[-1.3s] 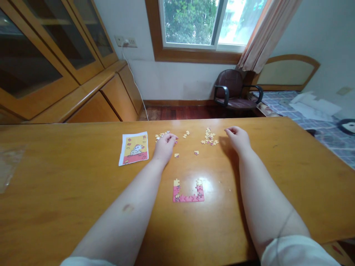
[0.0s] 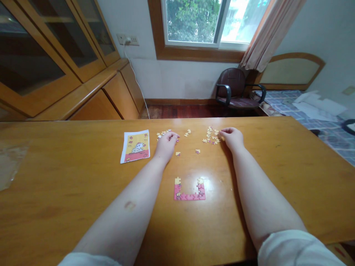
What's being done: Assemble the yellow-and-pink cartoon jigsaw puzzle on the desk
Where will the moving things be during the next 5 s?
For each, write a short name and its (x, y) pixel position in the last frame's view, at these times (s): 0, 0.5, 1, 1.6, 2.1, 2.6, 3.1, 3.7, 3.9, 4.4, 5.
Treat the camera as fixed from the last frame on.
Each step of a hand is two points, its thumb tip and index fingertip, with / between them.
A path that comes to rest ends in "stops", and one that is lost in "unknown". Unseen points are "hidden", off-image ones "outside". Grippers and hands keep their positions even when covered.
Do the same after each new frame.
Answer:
yellow jigsaw piece: hidden hidden hidden (222, 134) (221, 137) (219, 123) (200, 151) stops
left hand: (176, 136)/(179, 138) (176, 136)/(178, 138) (176, 136)/(178, 139) (176, 136)/(178, 138) (176, 136)/(178, 138) (180, 139)/(182, 141) (193, 155)/(197, 152) (193, 157)/(197, 152) (194, 157)/(197, 152) (194, 157)/(197, 151) (191, 154)/(195, 155)
right hand: (220, 133)/(221, 133) (218, 134)/(217, 134) (226, 134)/(221, 132) (221, 135)/(221, 134) (220, 138)/(223, 137) (218, 125)/(219, 119) (203, 154)/(202, 154) (202, 156)/(198, 156) (201, 155)/(198, 156) (202, 154)/(200, 155) (203, 155)/(200, 158)

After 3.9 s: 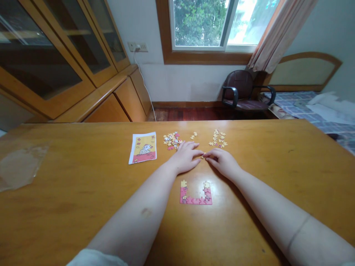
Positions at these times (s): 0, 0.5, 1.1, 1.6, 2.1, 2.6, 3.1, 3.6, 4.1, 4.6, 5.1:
yellow jigsaw edge piece: hidden hidden hidden hidden hidden (222, 146) (231, 146) (210, 156) (211, 160) (210, 165) (207, 163)
right hand: (207, 159)/(204, 159) (209, 157)/(206, 158) (210, 159)/(207, 161) (209, 159)/(207, 161) (219, 149)/(219, 144) (225, 143)/(227, 141) (238, 152)/(231, 148) (212, 160)/(210, 159) (213, 161)/(213, 161) (211, 167)/(212, 166) (208, 165)/(209, 164)

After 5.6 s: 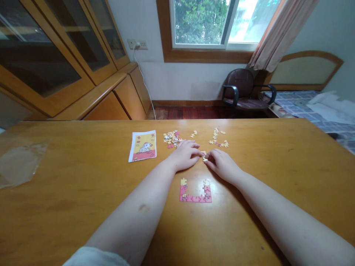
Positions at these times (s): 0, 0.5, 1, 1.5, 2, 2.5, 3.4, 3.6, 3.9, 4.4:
right hand: (206, 161)/(207, 160) (206, 160)/(207, 160) (207, 161)/(205, 158) (207, 160)/(205, 159) (209, 160)/(206, 162) (209, 160)/(206, 162) (214, 150)/(216, 138) (212, 150)/(215, 137) (217, 144)/(219, 138) (218, 138)/(220, 131)

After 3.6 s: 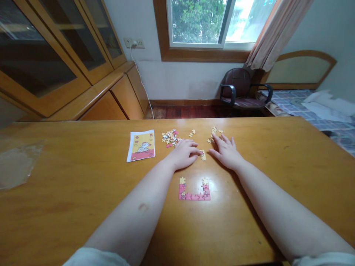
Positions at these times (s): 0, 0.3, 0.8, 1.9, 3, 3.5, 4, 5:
yellow jigsaw edge piece: hidden hidden hidden (219, 137) (220, 139) (213, 142) (201, 155) (202, 157)
right hand: (209, 149)/(212, 135) (215, 142)/(216, 137) (215, 137)/(217, 130) (220, 139)/(218, 138) (220, 140)/(221, 141) (213, 142)/(213, 142) (203, 156)/(203, 155) (205, 159)/(204, 156)

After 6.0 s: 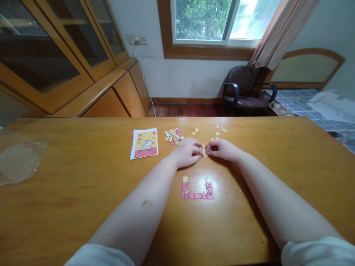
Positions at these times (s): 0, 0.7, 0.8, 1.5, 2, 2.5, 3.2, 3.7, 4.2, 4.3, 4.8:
yellow jigsaw piece with pink marking: (204, 149) (207, 153) (207, 155) (205, 157) stops
yellow jigsaw piece: (203, 146) (206, 149) (207, 151) (205, 154) stops
yellow jigsaw edge piece: (204, 152) (207, 156) (208, 158) (206, 161) stops
yellow jigsaw edge piece: (205, 155) (207, 160) (207, 162) stops
left hand: (200, 156)/(203, 158) (203, 162)/(209, 161) (204, 162)/(210, 160) (184, 136)/(190, 136) (189, 140)/(195, 142) (193, 145)/(198, 146) stops
right hand: (209, 154)/(208, 154) (218, 134)/(219, 136) (217, 135)/(218, 137) (207, 162)/(205, 152) (206, 162)/(204, 153) (208, 148)/(208, 148) (211, 210)/(198, 185) (212, 198)/(201, 187) (214, 197)/(203, 188) (215, 196)/(203, 188) (224, 154)/(225, 158)

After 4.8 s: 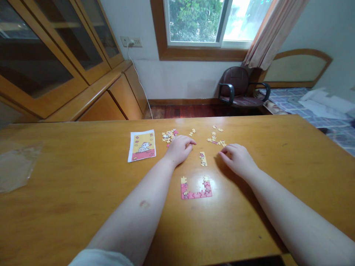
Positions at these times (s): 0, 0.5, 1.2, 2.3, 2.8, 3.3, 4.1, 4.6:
yellow jigsaw piece with reddish tab: (218, 143) (219, 144) (218, 155) (204, 174) stops
left hand: (190, 145)/(195, 147) (190, 145)/(195, 146) (190, 145)/(195, 146) (191, 145)/(196, 147) (190, 145)/(195, 146) (190, 145)/(195, 146) (184, 141)/(189, 139) (185, 141)/(189, 139)
right hand: (221, 153)/(222, 157) (219, 151)/(219, 148) (220, 155)/(219, 156) (208, 174)/(206, 176) (207, 173)/(206, 175) (209, 180)/(207, 184) (208, 179)/(206, 182) (209, 176)/(210, 180)

